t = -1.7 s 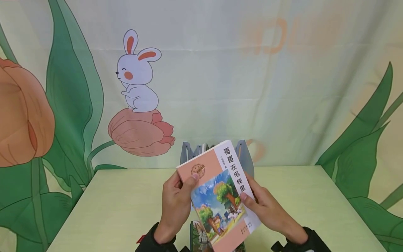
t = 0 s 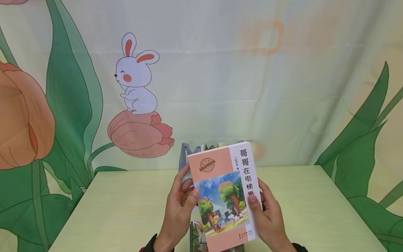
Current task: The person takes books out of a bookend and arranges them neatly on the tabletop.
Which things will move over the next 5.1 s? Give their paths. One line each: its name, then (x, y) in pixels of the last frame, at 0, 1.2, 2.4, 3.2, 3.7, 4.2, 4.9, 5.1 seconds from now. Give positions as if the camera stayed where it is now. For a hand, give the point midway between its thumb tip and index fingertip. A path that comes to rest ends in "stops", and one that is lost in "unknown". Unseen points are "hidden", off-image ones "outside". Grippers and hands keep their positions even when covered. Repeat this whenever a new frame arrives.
peach and white illustrated book: (224, 198) (222, 203) (223, 214) (222, 222) (223, 226) (223, 231) (221, 235) (221, 236)
left hand: (190, 170) (194, 182) (196, 190) (196, 195) (197, 198) (197, 203) (197, 206) (197, 208)
right hand: (241, 179) (236, 186) (234, 193) (233, 195) (230, 199) (230, 203) (227, 210) (226, 213)

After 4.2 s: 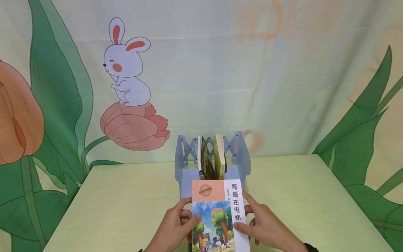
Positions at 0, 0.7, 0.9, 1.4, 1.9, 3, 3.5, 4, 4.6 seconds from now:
peach and white illustrated book: (220, 224) (219, 228) (218, 229) (217, 231) (217, 233) stops
left hand: (194, 196) (194, 199) (194, 201) (194, 206) (194, 212) (197, 218) (193, 214) (195, 204) (195, 196)
right hand: (227, 196) (224, 203) (223, 205) (221, 210) (221, 214) (222, 219) (223, 213) (219, 206) (218, 201)

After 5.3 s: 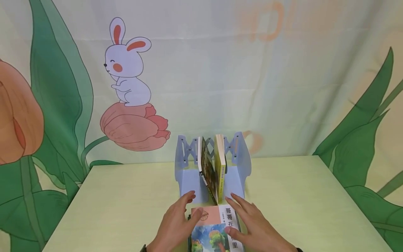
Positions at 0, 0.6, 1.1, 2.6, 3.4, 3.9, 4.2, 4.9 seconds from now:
left hand: (195, 190) (198, 176) (200, 168) (199, 159) (198, 157) (198, 158) (199, 157) (197, 153)
right hand: (218, 202) (220, 199) (221, 197) (218, 197) (217, 195) (218, 195) (219, 193) (222, 189)

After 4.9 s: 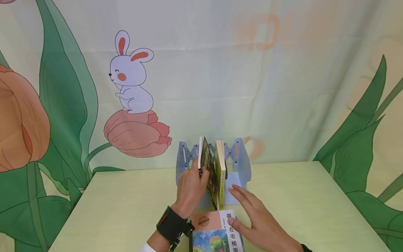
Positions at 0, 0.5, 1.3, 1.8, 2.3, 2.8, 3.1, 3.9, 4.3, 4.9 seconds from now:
dark Sherlock Holmes book: (208, 172) (209, 169) (207, 164) (207, 162) (207, 158) (206, 155) (206, 154) (209, 147) (210, 147) (216, 157)
left hand: (198, 158) (197, 155) (196, 149) (196, 147) (193, 144) (193, 142) (192, 141) (189, 138) (189, 138) (191, 141)
right hand: (222, 194) (224, 189) (224, 184) (225, 181) (226, 177) (226, 173) (225, 171) (226, 167) (227, 164) (228, 162)

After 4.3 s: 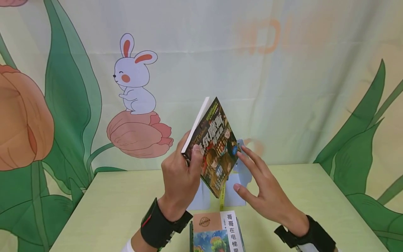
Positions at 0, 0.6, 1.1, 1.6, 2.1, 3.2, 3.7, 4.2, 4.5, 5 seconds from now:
dark Sherlock Holmes book: (213, 148) (218, 157) (220, 167) (221, 175) (222, 184) stops
left hand: (192, 138) (194, 142) (195, 144) (197, 146) (197, 150) (195, 151) (191, 145) (187, 152) (187, 162) (191, 174)
right hand: (229, 164) (229, 162) (233, 159) (237, 157) (239, 158) (241, 162) (243, 163) (243, 167) (246, 167) (245, 170)

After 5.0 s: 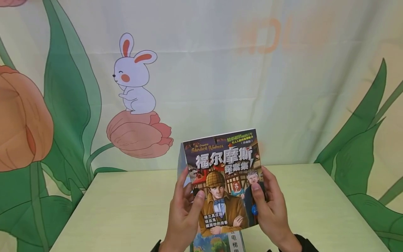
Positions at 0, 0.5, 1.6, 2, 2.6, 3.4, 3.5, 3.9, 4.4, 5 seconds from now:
dark Sherlock Holmes book: (224, 183) (223, 190) (222, 208) (223, 209) (223, 211) (222, 216) (222, 216) (221, 218) (221, 220) (221, 227)
left hand: (191, 173) (189, 176) (190, 188) (191, 189) (192, 191) (191, 192) (191, 193) (191, 193) (192, 195) (194, 199)
right hand: (245, 169) (241, 176) (239, 188) (239, 189) (239, 192) (237, 195) (236, 195) (235, 197) (233, 198) (232, 201)

